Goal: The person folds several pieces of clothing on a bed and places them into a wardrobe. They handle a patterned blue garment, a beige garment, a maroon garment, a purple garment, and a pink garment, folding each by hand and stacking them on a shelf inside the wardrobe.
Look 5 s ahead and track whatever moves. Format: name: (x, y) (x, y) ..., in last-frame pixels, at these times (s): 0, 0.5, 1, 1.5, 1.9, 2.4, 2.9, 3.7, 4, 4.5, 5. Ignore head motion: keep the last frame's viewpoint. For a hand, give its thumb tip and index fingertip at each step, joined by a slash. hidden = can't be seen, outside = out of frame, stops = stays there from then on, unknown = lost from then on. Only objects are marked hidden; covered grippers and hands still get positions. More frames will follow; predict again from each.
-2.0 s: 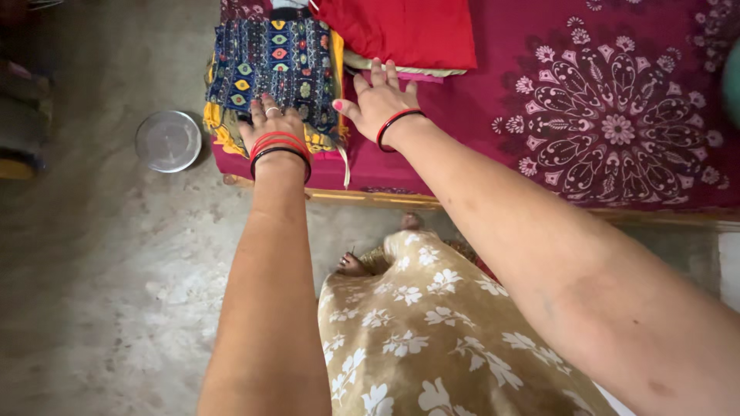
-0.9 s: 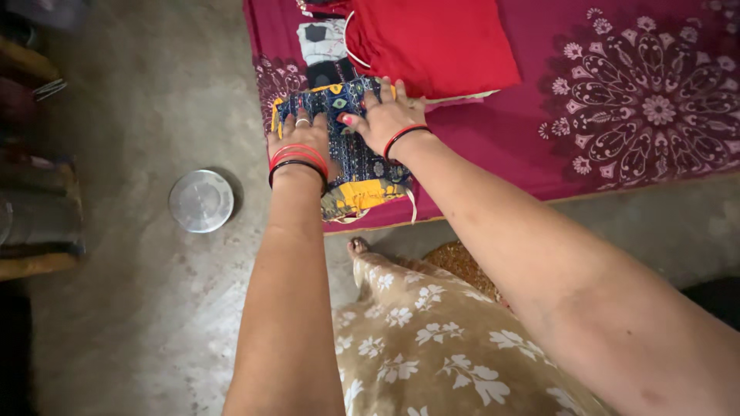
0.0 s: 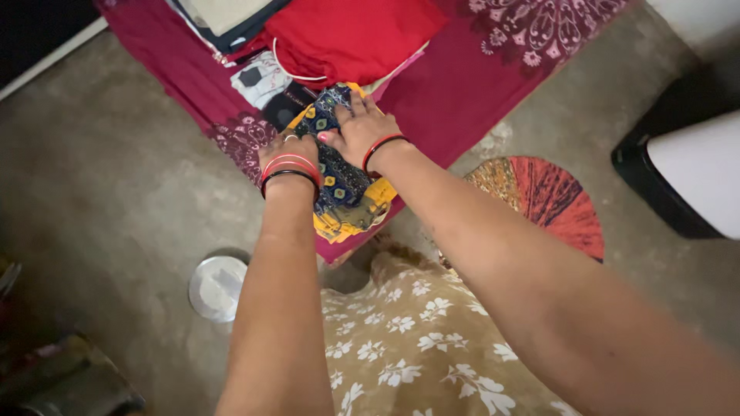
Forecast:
left hand: (319, 186)/(303, 143) (329, 183)/(315, 139) (320, 171)/(322, 149) (308, 184)/(318, 130) (313, 161)/(333, 124) (309, 147)/(323, 123) (305, 146)/(326, 118) (278, 116)/(296, 81) (250, 102)/(274, 67) (216, 75)/(226, 35) outside
right hand: (322, 136)/(339, 103) (337, 143)/(359, 111) (344, 146)/(370, 115) (344, 139)/(376, 118) (356, 133)/(393, 120) (355, 129)/(390, 122) (352, 126)/(391, 118) (318, 92)/(362, 87) (290, 83)/(338, 82) (254, 44)/(305, 44) outside

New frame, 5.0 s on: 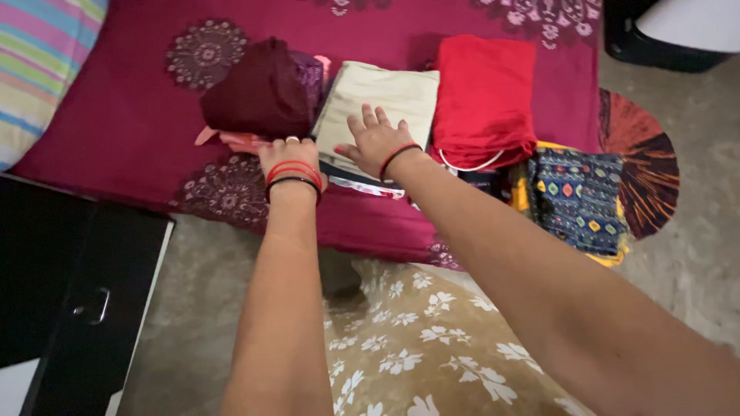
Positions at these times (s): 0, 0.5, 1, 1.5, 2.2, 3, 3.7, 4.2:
black wardrobe door: (29, 266) (29, 266) (29, 266) (29, 266) (29, 266) (29, 266) (29, 266) outside
left hand: (320, 181)/(305, 151) (265, 166)/(251, 151) (178, 197)/(158, 186) (23, 311)/outside outside unknown
right hand: (338, 150)/(352, 115) (276, 136)/(276, 92) (198, 162)/(177, 111) outside outside unknown

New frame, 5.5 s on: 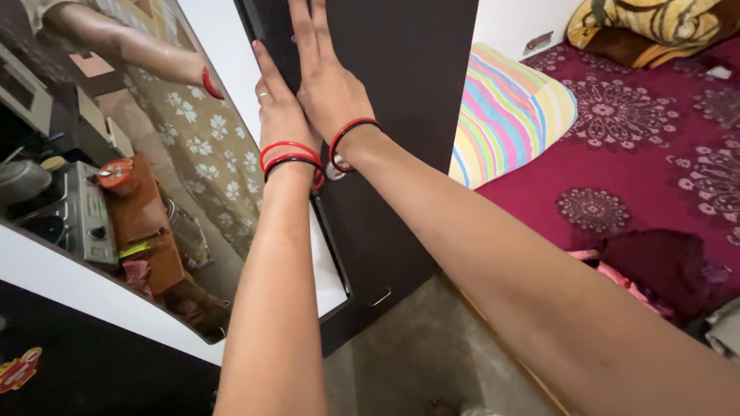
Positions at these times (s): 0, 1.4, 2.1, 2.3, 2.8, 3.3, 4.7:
black wardrobe door: (393, 121) (369, 163) (397, 171) (413, 167) (439, 118) (444, 114) (508, 95)
left hand: (316, 94)/(246, 45) (344, 113)/(279, 75) (407, 124)/(364, 98) (445, 125)/(411, 111) (541, 116)/(497, 106) (579, 134)/(514, 96) (282, 122)/(270, 76)
right hand: (279, 84)/outside (342, 71)/outside (367, 124)/(355, 92) (404, 120)/(409, 93) (489, 107)/(485, 93) (528, 111)/(523, 92) (296, 111)/(313, 55)

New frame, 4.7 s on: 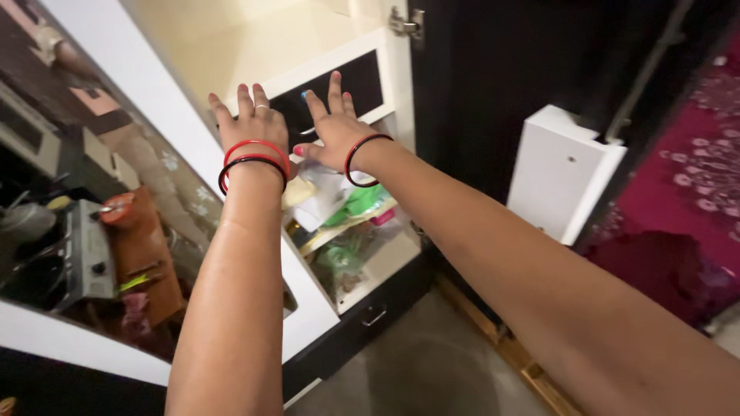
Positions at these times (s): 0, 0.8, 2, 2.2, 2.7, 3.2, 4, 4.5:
white mirrored wardrobe door: (110, 202) (110, 202) (7, 279) (2, 291) (2, 353) outside outside outside
left hand: (285, 168)/(267, 119) (201, 133)/(188, 79) (228, 159)/(193, 113) (222, 175)/(188, 127) (241, 202)/(197, 145) (228, 273)/(186, 222) outside/(50, 368) outside/(40, 370)
right hand: (300, 154)/(311, 92) (149, 88)/(153, 29) (105, 118)/(119, 76) (93, 137)/(111, 89) (89, 180)/(95, 125) (95, 246)/(109, 243) outside outside

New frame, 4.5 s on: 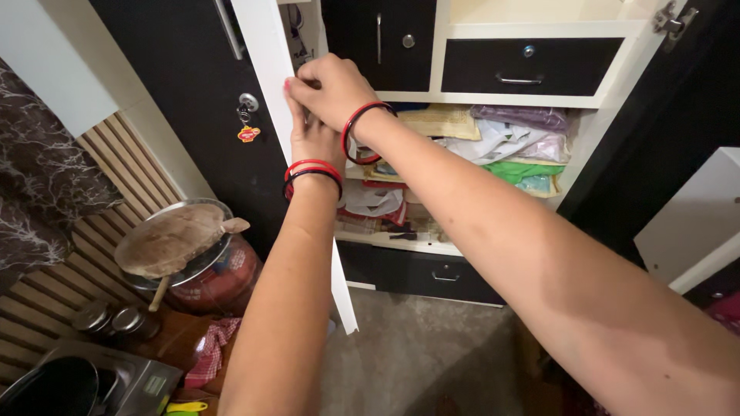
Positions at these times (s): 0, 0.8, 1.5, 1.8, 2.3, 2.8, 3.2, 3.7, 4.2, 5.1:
white mirrored wardrobe door: (287, 133) (287, 125) (262, 59) (262, 59) (262, 59) (262, 59) (262, 59) (262, 59) (262, 59) hidden
left hand: (340, 141)/(342, 98) (350, 130)/(350, 86) (370, 127)/(356, 83) (384, 105)/(374, 81) (422, 73)/(417, 38) (470, 73)/(469, 29) (489, 94)/(493, 53) (517, 134)/(519, 99) (564, 175)/(577, 131) outside
right hand: (285, 81)/(299, 95) (300, 86)/(321, 60) (336, 72)/(348, 57) (395, 66)/(398, 29) (437, 59)/(451, 12) (469, 74)/(479, 34) (495, 93)/(502, 59) (525, 128)/(537, 100) (569, 172)/(594, 141) outside

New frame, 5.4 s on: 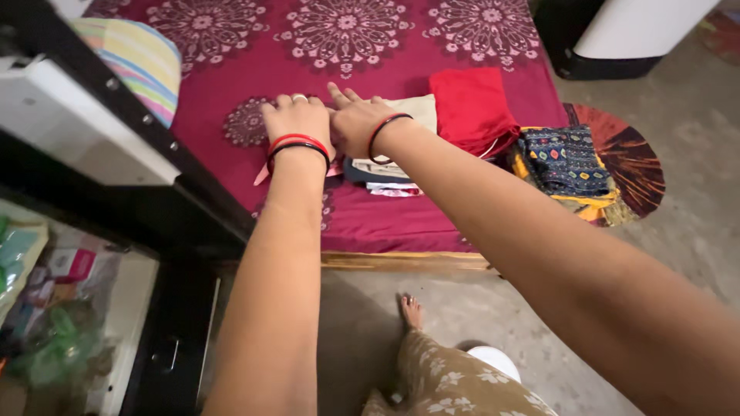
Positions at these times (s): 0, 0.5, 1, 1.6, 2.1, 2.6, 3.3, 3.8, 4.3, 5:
folded beige garment: (405, 127) (405, 127) (405, 127) (405, 127) (394, 130) (394, 134) (381, 122) (379, 125) (390, 137) (400, 137)
left hand: (323, 150)/(308, 108) (363, 132)/(357, 98) (375, 156)/(378, 123) (393, 166)/(373, 124) (389, 158)/(352, 136) (387, 151)/(351, 147) (383, 155)/(358, 147) (388, 146)/(357, 146) (380, 158)/(354, 151) (389, 156)/(349, 152)
right hand: (339, 147)/(319, 105) (375, 124)/(381, 96) (394, 149)/(402, 129) (394, 168)/(401, 142) (401, 162)/(446, 130) (409, 157)/(438, 161) (402, 146)/(416, 127) (386, 174)/(385, 143) (400, 162)/(420, 162) (419, 156)/(431, 153)

